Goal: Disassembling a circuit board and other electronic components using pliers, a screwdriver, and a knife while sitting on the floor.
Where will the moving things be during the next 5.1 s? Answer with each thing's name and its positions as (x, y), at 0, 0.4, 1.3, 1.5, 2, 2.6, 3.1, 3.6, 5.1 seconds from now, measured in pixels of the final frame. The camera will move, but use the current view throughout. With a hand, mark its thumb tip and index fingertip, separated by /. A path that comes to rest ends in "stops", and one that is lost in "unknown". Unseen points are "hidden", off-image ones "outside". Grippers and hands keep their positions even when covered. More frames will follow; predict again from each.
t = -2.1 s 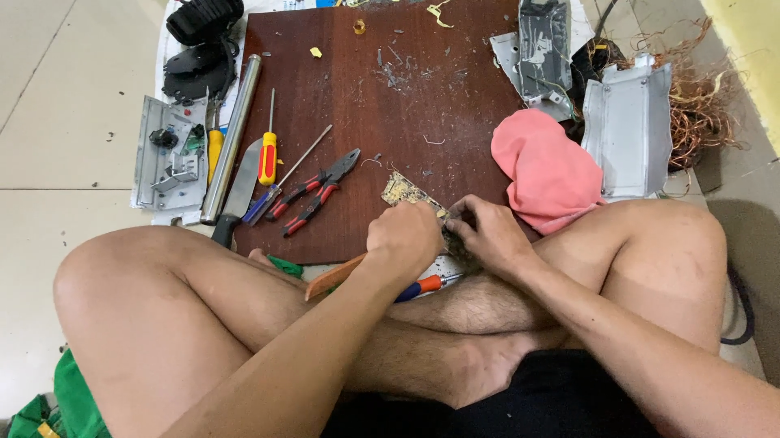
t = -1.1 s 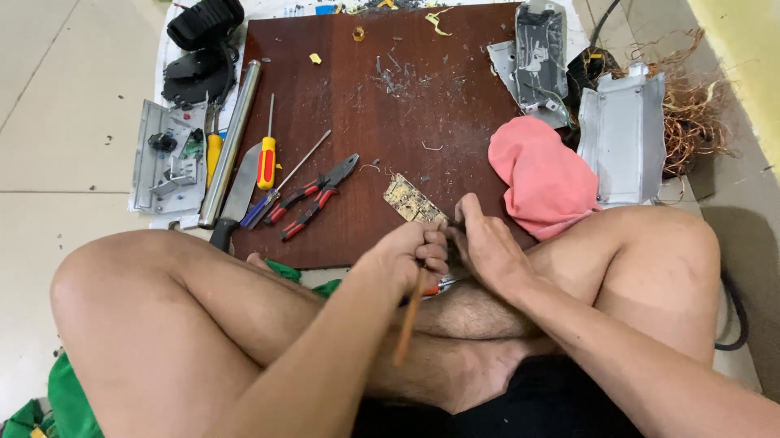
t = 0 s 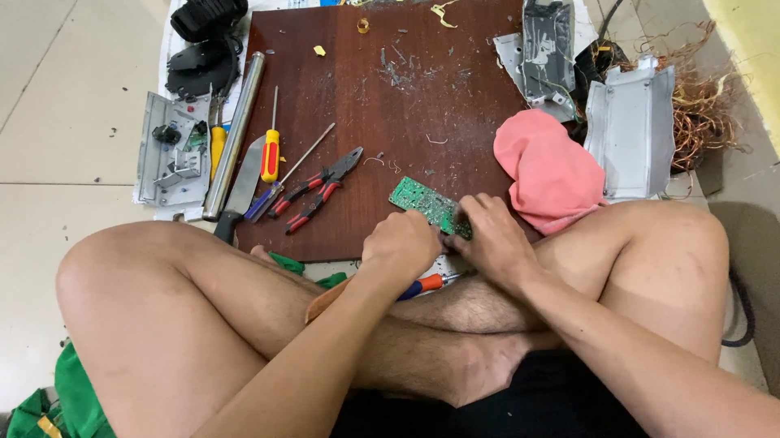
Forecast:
wooden-handled knife: (366, 275) (372, 269) (383, 262) (386, 260) (393, 253) (390, 257) (387, 261) (386, 260) (405, 250)
left hand: (431, 231)/(410, 238) (433, 238)/(415, 241) (421, 242)/(420, 247) (423, 245)/(423, 248) (425, 242)/(430, 246) (428, 248)/(429, 253) (423, 249)/(422, 252) (422, 247)/(421, 251) (440, 251)/(439, 248)
right hand: (456, 242)/(463, 220) (462, 240)/(471, 207) stops

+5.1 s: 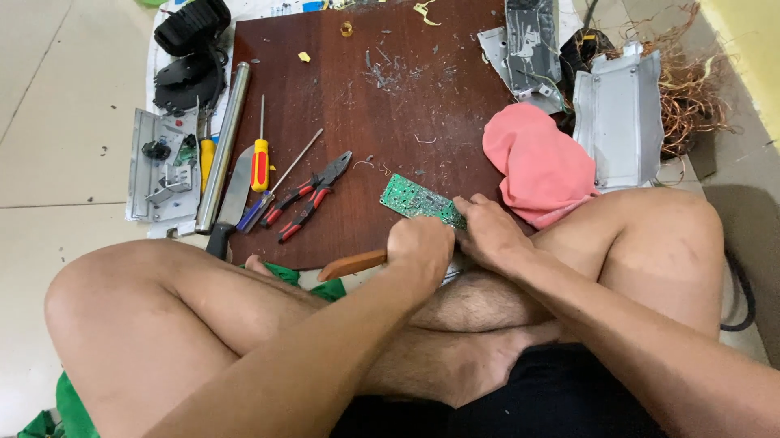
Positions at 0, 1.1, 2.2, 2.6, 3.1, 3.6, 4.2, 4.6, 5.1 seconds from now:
green and tan circuit board: (425, 206) (442, 205) stops
wooden-handled knife: (390, 254) (342, 235) stops
yellow and red screwdriver: (261, 145) (248, 164) (377, 245) (377, 244) (391, 250) (398, 256) (388, 259) (387, 259) (401, 257)
left hand: (429, 252)/(430, 250) (264, 194)/(248, 185) (380, 256)/(372, 248) (376, 255)/(370, 248) (387, 252)/(380, 262) (405, 261)/(389, 276) (381, 262)/(390, 254) (380, 262)/(391, 255) (397, 273)/(408, 266)
right hand: (457, 235)/(456, 204) (446, 226)/(447, 219) (453, 233)/(453, 226) stops

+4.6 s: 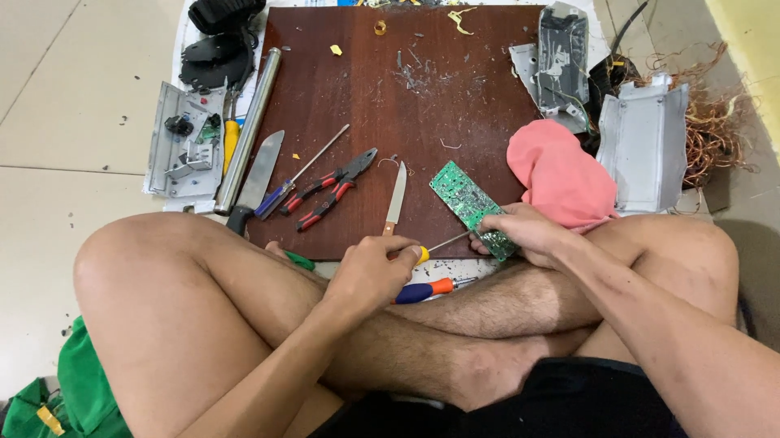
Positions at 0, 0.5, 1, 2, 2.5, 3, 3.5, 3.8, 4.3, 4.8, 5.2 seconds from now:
wooden-handled knife: (390, 225) (390, 225) (390, 225) (395, 232) (386, 243) (399, 236) (393, 244) (395, 245) (393, 249) stops
yellow and red screwdriver: (422, 253) (434, 253) (360, 196) (360, 189) stops
left hand: (413, 256)/(420, 251) (426, 269)/(437, 264) (355, 197)/(357, 193) (419, 231)/(409, 229) (436, 230)/(421, 238) (433, 235)/(424, 237) (442, 230)/(418, 236) (439, 232)/(420, 237) (447, 231)/(419, 236) (445, 231)/(415, 234) (435, 265)/(424, 263)
right hand: (479, 227)/(476, 226) (477, 229)/(475, 231) (481, 218)/(479, 217) (473, 244)/(491, 206) (470, 245)/(488, 208) stops

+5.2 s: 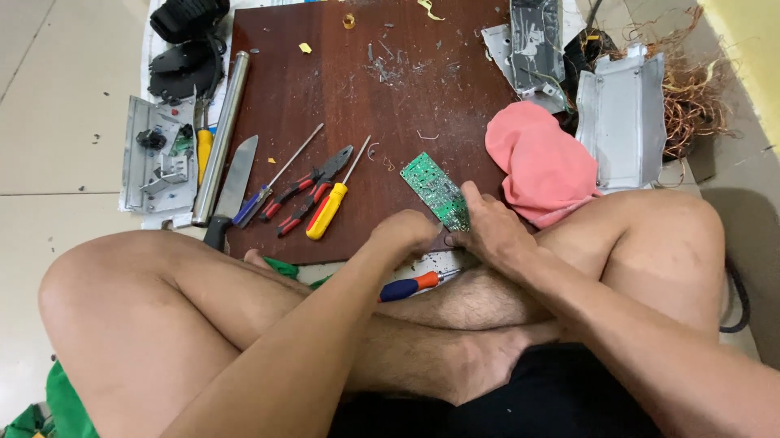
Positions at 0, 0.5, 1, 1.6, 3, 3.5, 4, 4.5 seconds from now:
green and tan circuit board: (440, 196) (441, 199) (436, 215) (438, 213) (431, 227) stops
wooden-handled knife: (362, 257) (358, 253) (364, 246) (371, 237) (337, 215) (337, 200) (340, 207) (338, 213)
left hand: (419, 262)/(409, 261) (419, 219)/(399, 234) (423, 214)/(410, 223) (413, 216)/(416, 222) (403, 209)/(392, 210) stops
right hand: (453, 243)/(468, 204) (455, 236)/(470, 202) (456, 220)/(455, 221) (457, 220)/(458, 220) (423, 240)/(435, 194) (424, 238)/(430, 200) stops

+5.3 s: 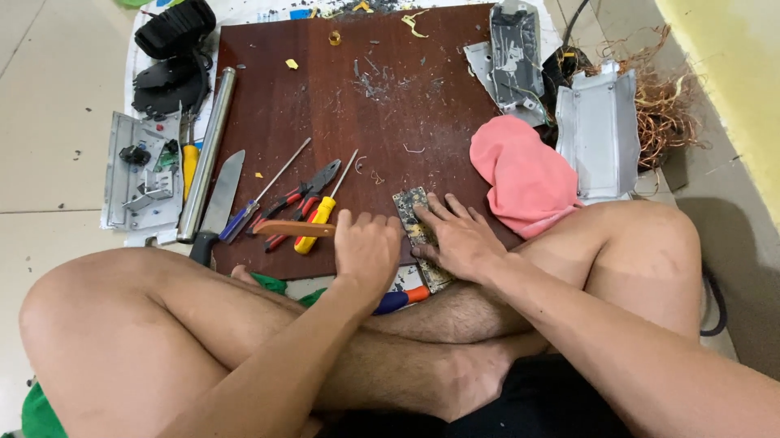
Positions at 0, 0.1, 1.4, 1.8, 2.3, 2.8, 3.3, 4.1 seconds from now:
green and tan circuit board: (419, 235) (420, 236) (418, 238) (434, 235) (432, 220) (426, 218) (425, 217) (442, 215)
wooden-handled knife: (334, 230) (330, 231) (330, 231) (298, 230) (299, 274) stops
long screwdriver with translucent blue handle: (264, 190) (264, 190) (264, 190) (264, 190) (264, 190) (271, 190) (391, 264) (427, 262)
left hand: (398, 232)/(387, 235) (395, 225)/(383, 229) (394, 230)/(383, 233) (361, 218)/(360, 220) (353, 204)/(320, 207) (260, 204)/(254, 199) (390, 288)/(382, 269) (427, 279)/(424, 262)
right hand: (414, 249)/(419, 211) (413, 249)/(418, 212) (411, 252)/(416, 211) (436, 233)/(443, 189) (431, 243)/(456, 223) (430, 250)/(446, 217) (431, 249)/(436, 221) (439, 251)/(443, 224)

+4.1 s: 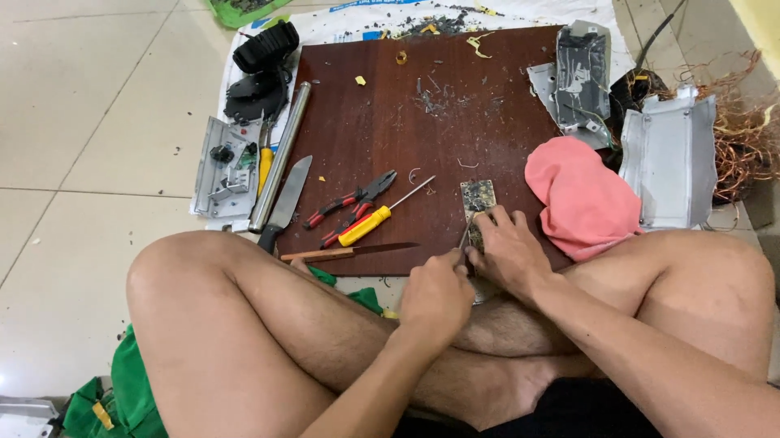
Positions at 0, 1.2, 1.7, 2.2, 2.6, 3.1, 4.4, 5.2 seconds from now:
long screwdriver with translucent blue handle: (458, 255) (416, 260) (441, 263) (453, 263) (456, 252) (445, 247) (408, 257) (428, 212)
left hand: (458, 275)/(458, 260) (408, 270)/(417, 267) (433, 293)/(435, 266) (454, 295)/(447, 262) (457, 259)/(461, 253) (441, 258)/(450, 242) (400, 263)/(415, 255) (441, 227)/(436, 223)
right hand: (474, 254)/(479, 228) (467, 244)/(471, 214) (473, 243)/(471, 216) (478, 240)/(480, 210) (491, 236)/(490, 208) (495, 234)/(490, 206) (481, 243)/(472, 220) (469, 240)/(479, 232)

